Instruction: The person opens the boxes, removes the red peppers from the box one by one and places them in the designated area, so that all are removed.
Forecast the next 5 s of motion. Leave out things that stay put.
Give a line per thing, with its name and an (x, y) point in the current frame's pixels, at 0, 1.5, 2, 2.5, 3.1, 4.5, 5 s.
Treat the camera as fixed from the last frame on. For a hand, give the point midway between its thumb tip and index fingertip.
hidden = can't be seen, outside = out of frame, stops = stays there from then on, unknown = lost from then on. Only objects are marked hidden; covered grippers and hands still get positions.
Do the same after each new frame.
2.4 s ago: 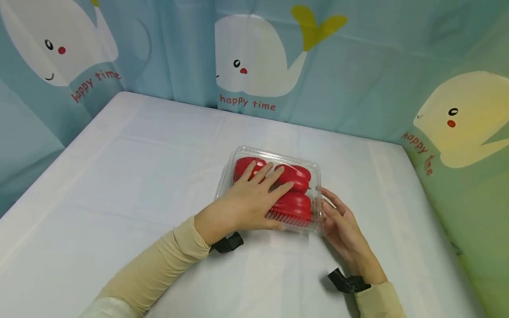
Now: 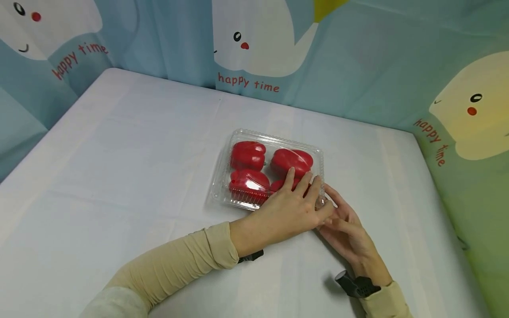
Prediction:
clear plastic clamshell box: (269, 175) (267, 172) (267, 173) (275, 172) (284, 166) (285, 165) (281, 165)
left hand: (331, 204) (329, 212) (333, 210) (305, 186) (285, 167) (267, 157) (259, 120)

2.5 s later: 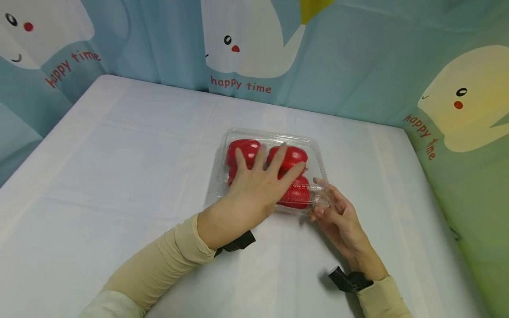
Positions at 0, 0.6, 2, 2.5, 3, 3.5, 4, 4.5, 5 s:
clear plastic clamshell box: (269, 171) (277, 164) (278, 164) (273, 164) (269, 159) stops
left hand: (298, 184) (277, 166) (259, 156) (250, 120) (242, 108) (253, 137) (253, 172) stops
right hand: (326, 197) (331, 193) (330, 192) (327, 193) (328, 194) (331, 195) (330, 195) (327, 168) (298, 186)

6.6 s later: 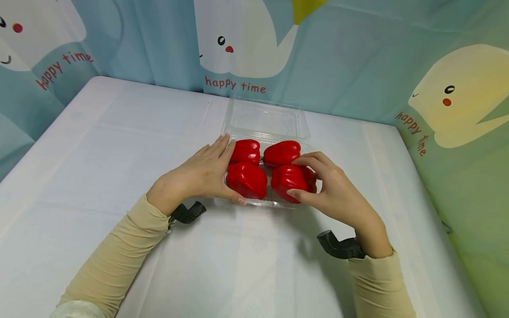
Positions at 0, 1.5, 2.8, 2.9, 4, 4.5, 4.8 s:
red bell pepper: (293, 182) (339, 158) (338, 165) (339, 165) (335, 161) stops
right hand: (302, 179) (348, 154) (343, 162) (343, 162) (346, 163) (346, 157) (337, 153)

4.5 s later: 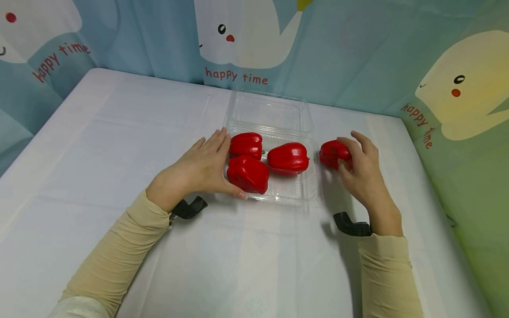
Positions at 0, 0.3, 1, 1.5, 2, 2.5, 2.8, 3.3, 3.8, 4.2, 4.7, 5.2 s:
red bell pepper: (288, 158) (288, 158) (287, 158) (289, 163) (289, 166) (289, 166) (291, 161) (299, 155) (310, 149) (321, 146) (338, 141) (364, 141)
right hand: (350, 151) (342, 146) (298, 159) (290, 164) (291, 167) (291, 166) (293, 163) (302, 156) (315, 151) (326, 147) (341, 141) (368, 137)

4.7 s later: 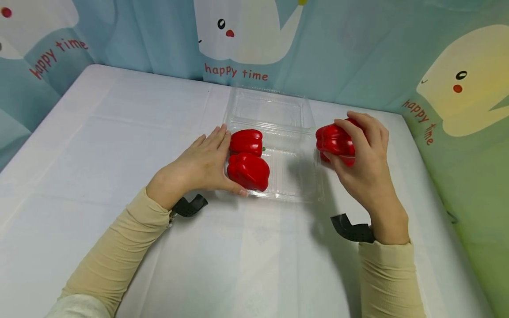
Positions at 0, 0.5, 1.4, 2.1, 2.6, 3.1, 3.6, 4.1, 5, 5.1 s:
red bell pepper: (339, 139) (365, 138) (391, 146) (380, 161) stops
right hand: (342, 139) (370, 134) (399, 141) (385, 157) (390, 147) (371, 135) (328, 143) (283, 161) (263, 173) (263, 172)

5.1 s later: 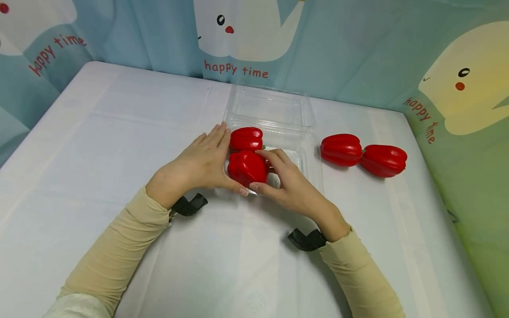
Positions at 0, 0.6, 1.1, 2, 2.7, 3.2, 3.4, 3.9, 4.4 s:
red bell pepper: (248, 169) (258, 167) (262, 167) (269, 168) (277, 162) (282, 158) (286, 156) (296, 151) (314, 146)
right hand: (263, 171) (272, 165) (272, 164) (274, 168) (282, 161) (290, 155) (293, 153) (305, 147) (323, 140)

